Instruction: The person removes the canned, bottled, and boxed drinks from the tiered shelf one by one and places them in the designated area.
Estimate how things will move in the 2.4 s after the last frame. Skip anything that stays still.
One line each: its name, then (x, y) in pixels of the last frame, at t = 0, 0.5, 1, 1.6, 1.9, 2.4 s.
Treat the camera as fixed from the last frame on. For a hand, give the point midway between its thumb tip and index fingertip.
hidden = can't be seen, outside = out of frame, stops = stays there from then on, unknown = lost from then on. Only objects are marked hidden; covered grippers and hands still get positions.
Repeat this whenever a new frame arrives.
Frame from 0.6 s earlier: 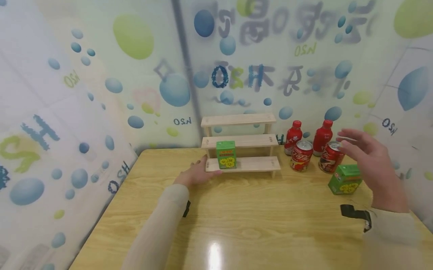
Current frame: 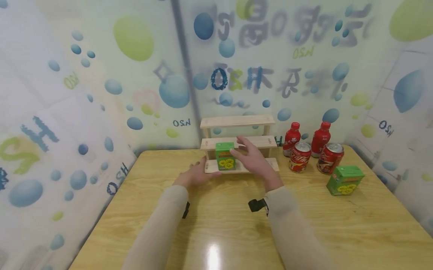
green drink carton: (225, 156) (226, 157) (227, 159) (262, 158) (292, 164) (307, 177)
right hand: (231, 143) (228, 144) (231, 147) (270, 146) (301, 152) (312, 162)

